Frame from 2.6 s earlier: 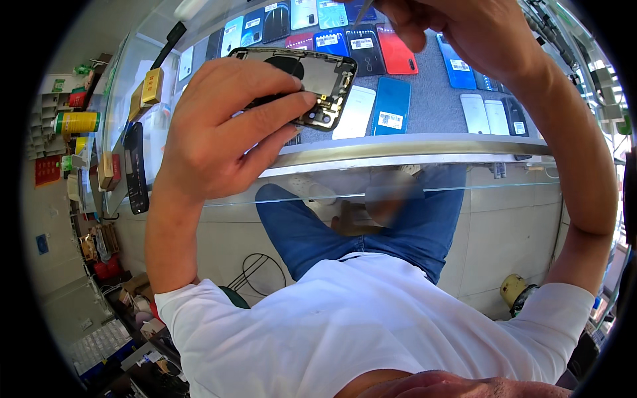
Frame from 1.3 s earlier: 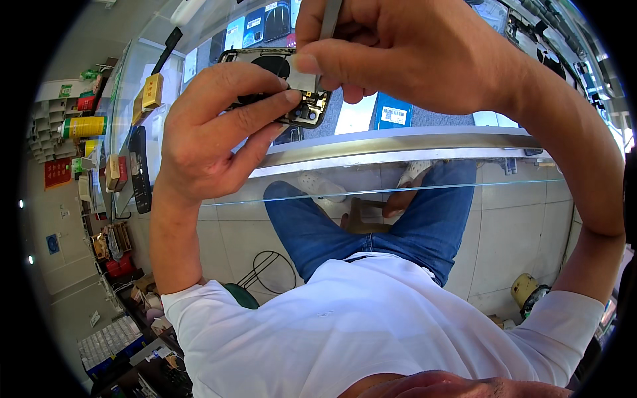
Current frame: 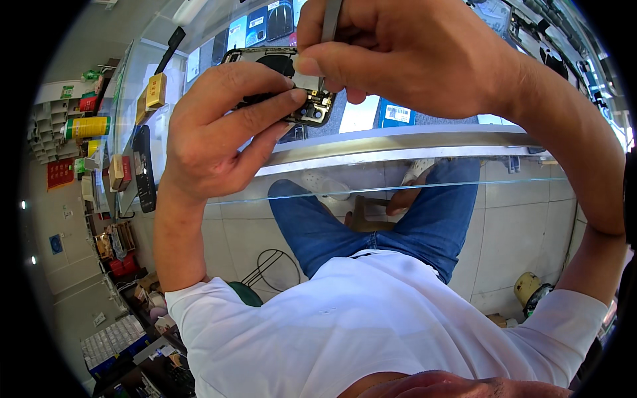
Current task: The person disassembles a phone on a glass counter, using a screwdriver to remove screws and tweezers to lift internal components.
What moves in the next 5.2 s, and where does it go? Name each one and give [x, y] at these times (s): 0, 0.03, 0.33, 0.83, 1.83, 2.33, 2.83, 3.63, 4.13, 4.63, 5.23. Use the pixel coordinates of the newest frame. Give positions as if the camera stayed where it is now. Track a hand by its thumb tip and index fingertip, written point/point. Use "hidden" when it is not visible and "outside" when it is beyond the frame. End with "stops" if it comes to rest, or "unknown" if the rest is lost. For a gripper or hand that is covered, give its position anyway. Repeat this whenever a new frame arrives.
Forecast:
opened phone chassis: [288, 77] [287, 76] [286, 77] [284, 77] [271, 86] [275, 83] [276, 83] stops
metal tweezers: [330, 22] [330, 22] [339, 21] [346, 16] [372, 4] [370, 111] [367, 122] [393, 104] [379, 117] [390, 108] [551, 30]
left hand: [273, 124]/[296, 94] [274, 125]/[296, 95] [272, 123]/[294, 94] [273, 123]/[291, 93] [208, 118]/[239, 88] [219, 121]/[252, 89] [237, 128]/[259, 92] [231, 114]/[261, 81] [232, 115]/[261, 84] [233, 111]/[263, 79] [255, 121]/[256, 44]
right hand: [319, 67]/[347, 65] [318, 67]/[345, 65] [320, 58]/[336, 63] [315, 64]/[338, 68] [321, 61]/[323, 63] [368, 104]/[311, 95] [363, 125]/[331, 103] [382, 87]/[334, 80] [373, 101]/[331, 88] [379, 93]/[332, 82] outside

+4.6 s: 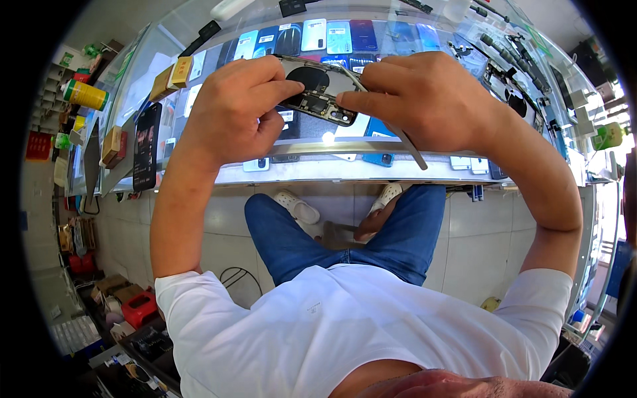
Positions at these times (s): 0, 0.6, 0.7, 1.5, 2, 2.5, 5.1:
opened phone chassis: [314, 90] [304, 90] [301, 92] [298, 80] [326, 79] [331, 92] [330, 95]
metal tweezers: [392, 121] [514, 73] [492, 87] hidden hidden hidden hidden
left hand: [261, 105]/[296, 84] [277, 118]/[296, 55] [275, 118]/[293, 55] [292, 103]/[260, 58] [349, 176]/[336, 142] [267, 100]/[279, 41] unknown
right hand: [385, 110]/[353, 96] [503, 42]/[489, 43] [487, 64]/[470, 60] [455, 74]/[448, 65] [383, 93]/[380, 82] [376, 112]/[341, 53] [426, 37]/[422, 27]

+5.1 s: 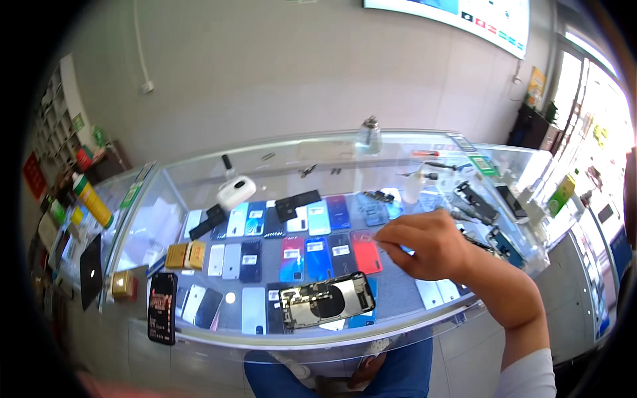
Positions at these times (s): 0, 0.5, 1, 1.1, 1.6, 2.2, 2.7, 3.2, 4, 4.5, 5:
gray precision screwdriver: [466, 217] [466, 217] [466, 217] [466, 217] [466, 217] [466, 217] [466, 217] [450, 215] [441, 228] [350, 201] [328, 209]
right hand: [385, 245]/[381, 239] [376, 246]/[371, 241] [383, 222]/[379, 218] [384, 223]/[381, 219] [457, 132]/[455, 130] [465, 182]/[462, 181] [458, 203]/[454, 195] [458, 206]/[454, 198] [435, 213]/[429, 203] [351, 144]/[353, 120] [339, 178]/[346, 159]

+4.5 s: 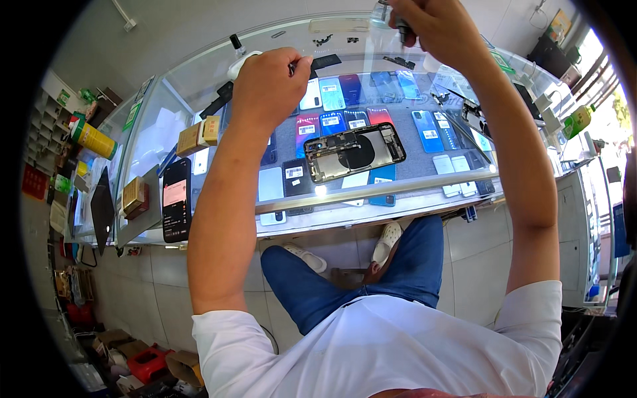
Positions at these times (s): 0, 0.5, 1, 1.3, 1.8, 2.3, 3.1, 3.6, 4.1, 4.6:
gray precision screwdriver: [403, 27] [381, 40] [376, 49] [376, 52] [371, 55] [374, 42] [372, 39] [372, 39] [368, 42] [366, 45]
left hand: [307, 59]/[295, 66] [315, 69]/[303, 74] [314, 73]/[302, 74] [314, 75]/[303, 74] [317, 78]/[307, 76] [345, 82]/[340, 73] [346, 73]/[346, 69] [345, 70]/[345, 66] [348, 67]/[338, 69] [346, 67]/[338, 66]
right hand: [389, 2]/outside [372, 38]/[378, 23] [374, 38]/[380, 25] [373, 41]/[377, 29] [366, 44]/[371, 30] [365, 26]/[367, 23] [368, 19]/[371, 13] [370, 19]/[374, 11] [357, 39]/[370, 18] [359, 39]/[371, 16]

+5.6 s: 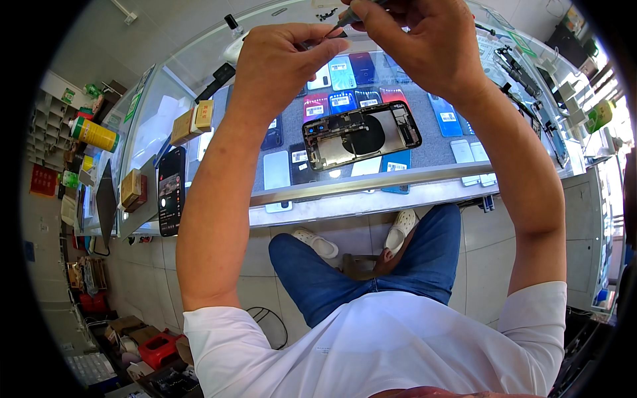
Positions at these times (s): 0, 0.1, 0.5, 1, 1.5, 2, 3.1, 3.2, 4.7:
gray precision screwdriver: [357, 12] [359, 11] [365, 44] [363, 62] [356, 64] [343, 72] [339, 83] [339, 82] [375, 21]
left hand: [346, 47]/[333, 36] [344, 54]/[336, 39] [326, 106]/[317, 104] [329, 127]/[310, 120] [327, 127]/[312, 120] [328, 127]/[314, 119] [331, 129]/[313, 120] [331, 129]/[312, 119] [316, 77]/[304, 81]
right hand: [361, 5]/outside [365, 1]/outside [350, 39]/outside [348, 76]/[336, 35] [343, 77]/[329, 37] [336, 88]/[303, 46] [336, 82]/[303, 45] [337, 80]/[302, 44] [368, 15]/outside

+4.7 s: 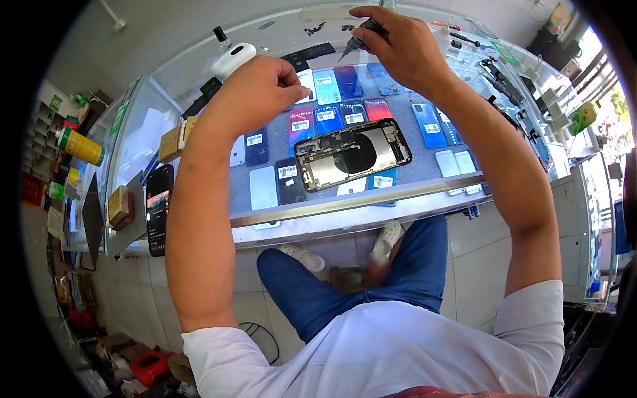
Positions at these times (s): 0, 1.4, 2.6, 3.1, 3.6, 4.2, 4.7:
gray precision screwdriver: [362, 36] [368, 30] [367, 28] [367, 28] [367, 32] [327, 92] [326, 96]
left hand: [303, 94]/[291, 97] [321, 69]/[320, 64] [321, 62]/[322, 58] [324, 62]/[326, 56] [314, 92]/[311, 88] [310, 133]/[298, 136] [312, 139]/[299, 138]
right hand: [356, 30]/[355, 13] [377, 13]/[369, 2] [381, 13]/outside [379, 10]/[378, 3] [388, 7]/outside [324, 85]/[303, 46] [325, 90]/[302, 51]

